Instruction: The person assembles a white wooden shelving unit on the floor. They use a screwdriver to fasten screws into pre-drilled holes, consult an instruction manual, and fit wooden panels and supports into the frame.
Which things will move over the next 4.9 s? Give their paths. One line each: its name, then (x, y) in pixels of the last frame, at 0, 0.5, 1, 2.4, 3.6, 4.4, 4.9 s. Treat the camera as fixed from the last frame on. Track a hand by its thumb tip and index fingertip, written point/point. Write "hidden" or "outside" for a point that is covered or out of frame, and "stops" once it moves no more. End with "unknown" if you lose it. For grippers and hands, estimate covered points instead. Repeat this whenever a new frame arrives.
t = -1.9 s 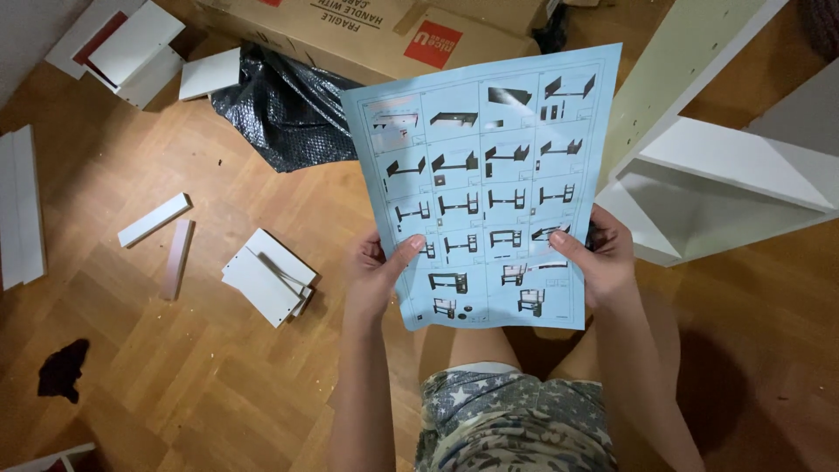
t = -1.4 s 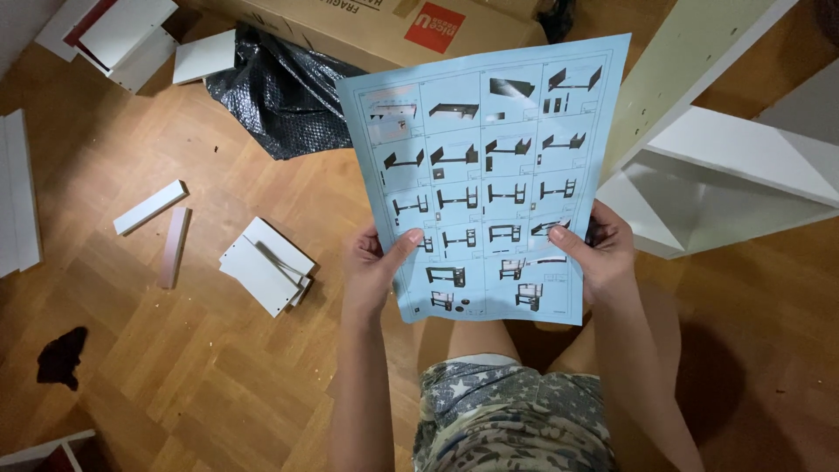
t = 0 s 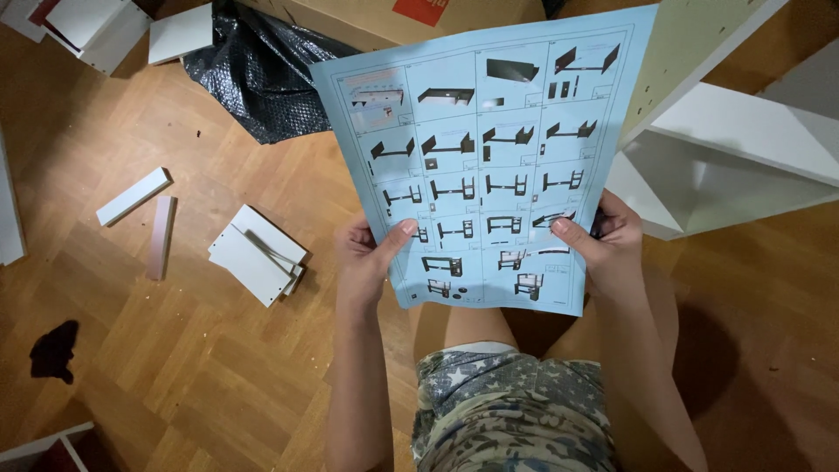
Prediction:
blue instruction sheet: (480, 172) (479, 168) (475, 165) (421, 201) (305, 252) stops
black-handled screwdriver: (598, 223) (597, 220) (593, 222) (506, 220) (494, 211) (477, 207) hidden
narrow white wooden slat with a bare edge: hidden hidden hidden hidden (396, 231) (604, 229) (743, 145)
left hand: (410, 224)/(408, 212) (410, 223)/(408, 211) (408, 223)/(405, 213) (377, 246)/(375, 239) (400, 243)/(389, 222) (581, 231)/(604, 214) (691, 158)/(736, 139)
right hand: (557, 221)/(563, 194) (558, 220)/(565, 190) (552, 223)/(559, 197) (482, 228)/(481, 211) (499, 224)/(504, 219) (645, 255)/(695, 227) (809, 238)/(836, 220)

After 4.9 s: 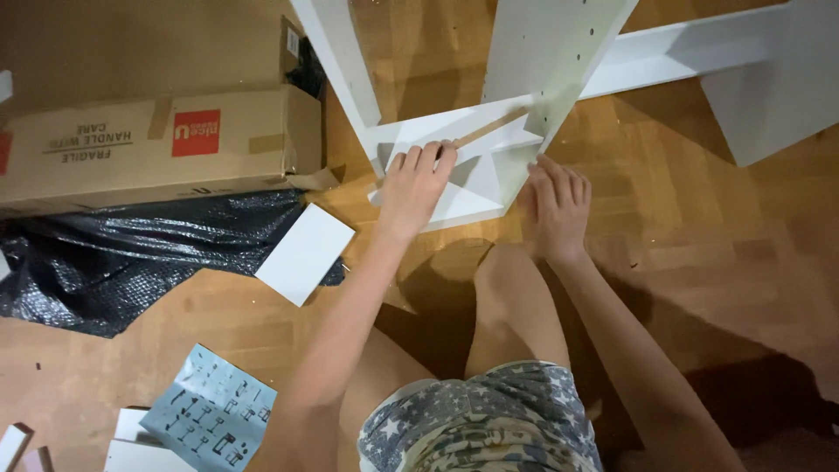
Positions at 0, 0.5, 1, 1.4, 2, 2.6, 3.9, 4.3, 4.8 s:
narrow white wooden slat with a bare edge: (454, 148) (462, 146) (464, 149) (465, 150) (468, 152) (471, 149) stops
left hand: (433, 171)/(446, 147) (442, 155)/(455, 137) (454, 164)/(458, 140) (461, 165)/(465, 130) (457, 162)/(467, 131) (451, 162)/(467, 137) (396, 171)/(365, 147) stops
right hand: (530, 184)/(531, 166) (548, 186)/(551, 164) (554, 175)/(555, 153) (550, 156)/(556, 132) (560, 133)/(554, 124) (546, 136)/(565, 127) (492, 154)/(513, 137) (483, 154)/(494, 134) (481, 161)/(495, 139)

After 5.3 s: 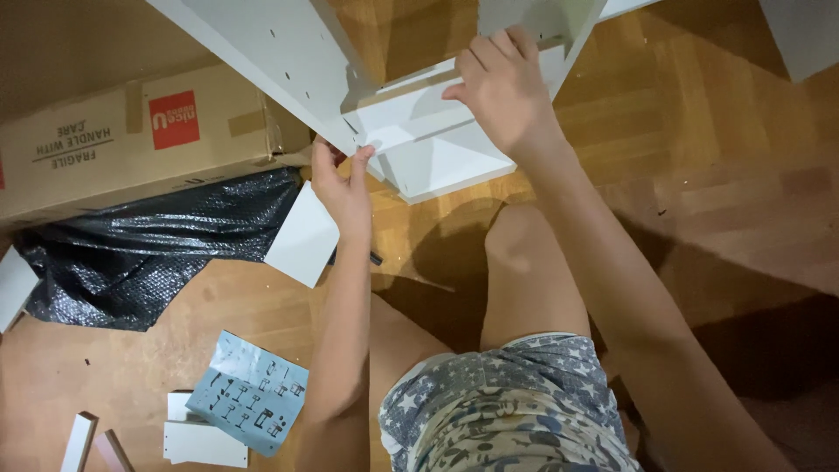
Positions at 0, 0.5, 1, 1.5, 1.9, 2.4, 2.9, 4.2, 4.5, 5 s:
narrow white wooden slat with a bare edge: (456, 90) (452, 103) (452, 103) (436, 5) (440, 38) (442, 61) (444, 70) (455, 81) (455, 85) (446, 81)
left hand: (371, 147)/(335, 125) (371, 146)/(338, 124) (367, 145)/(337, 123) (368, 139)/(335, 121) (367, 122)/(340, 110) (354, 118)/(321, 78) (348, 112)/(323, 73) (351, 122)/(319, 91) (351, 124)/(320, 91) (351, 127)/(321, 99)
right hand: (449, 98)/(466, 74) (451, 114)/(471, 93) (452, 113)/(468, 94) (441, 9)/outside (443, 44)/(456, 22) (445, 63)/(460, 43) (446, 68)/(458, 53) (453, 87)/(470, 59) (489, 65)/(467, 83) (448, 50)/(430, 66)

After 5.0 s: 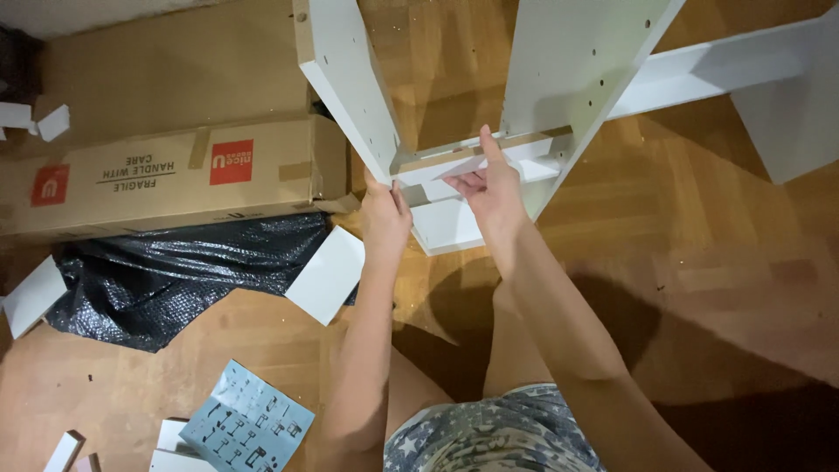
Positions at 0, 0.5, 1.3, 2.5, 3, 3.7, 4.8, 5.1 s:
narrow white wooden slat with a bare edge: (482, 155) (491, 108) (507, 51) (474, 242) (504, 205) (484, 172) (479, 181) (482, 174)
left hand: (396, 183)/(373, 157) (396, 178)/(374, 150) (378, 141)/(353, 107) (426, 242)/(413, 207) (422, 220)/(416, 209) (406, 197)/(394, 204) (422, 211)/(435, 186) (424, 201)/(443, 173)
right hand: (487, 131)/(469, 141) (496, 75)/(486, 72) (532, 20)/(485, 48) (462, 263)/(466, 223) (497, 221)/(492, 196) (468, 188)/(469, 160) (481, 174)/(475, 179) (483, 166)/(478, 172)

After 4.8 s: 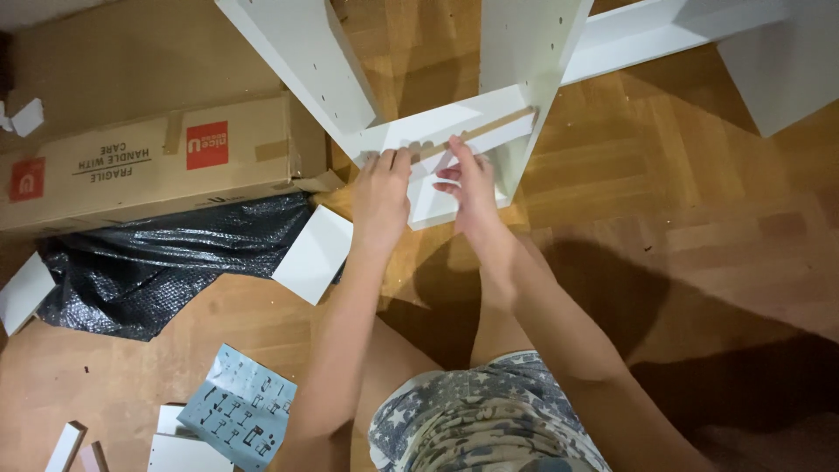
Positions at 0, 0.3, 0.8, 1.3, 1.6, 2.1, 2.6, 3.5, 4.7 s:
narrow white wooden slat with a bare edge: (452, 148) (455, 141) (449, 141) (453, 140) (454, 140) (456, 142) (457, 143) (456, 146) (451, 130)
left hand: (394, 183)/(406, 156) (396, 172)/(413, 141) (404, 166)/(412, 140) (397, 168)/(415, 141) (406, 163)/(408, 138) (363, 167)/(374, 149) (364, 176)/(373, 154) (369, 173)/(377, 157) (373, 163)/(378, 139)
right hand: (454, 141)/(450, 148) (455, 131)/(452, 140) (453, 133)/(452, 163) (488, 136)/(497, 123) (496, 131)/(501, 125) (498, 130)/(506, 125) (493, 132)/(504, 123) (503, 151)/(514, 127) (451, 128)/(462, 118)

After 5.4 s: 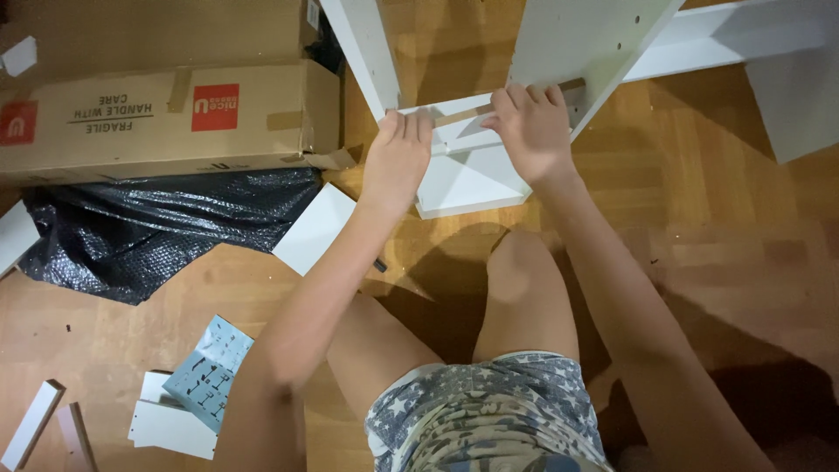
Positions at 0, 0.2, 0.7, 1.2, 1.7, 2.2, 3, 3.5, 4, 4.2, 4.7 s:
left hand: (404, 146)/(407, 114) (404, 151)/(418, 111) (405, 144)/(409, 126) (403, 154)/(410, 123) (403, 142)/(411, 109) (373, 159)/(402, 130) (399, 143)/(413, 116) (407, 144)/(413, 131) (410, 142)/(417, 123) (411, 142)/(419, 132) (417, 143)/(423, 137)
right hand: (484, 122)/(502, 109) (487, 126)/(510, 87) (493, 123)/(515, 103) (491, 128)/(518, 112) (567, 131)/(587, 112) (513, 164)/(540, 100) (511, 138)/(542, 104) (511, 137)/(538, 104) (508, 133)/(535, 106) (509, 134)/(540, 105) (516, 135)/(546, 115)

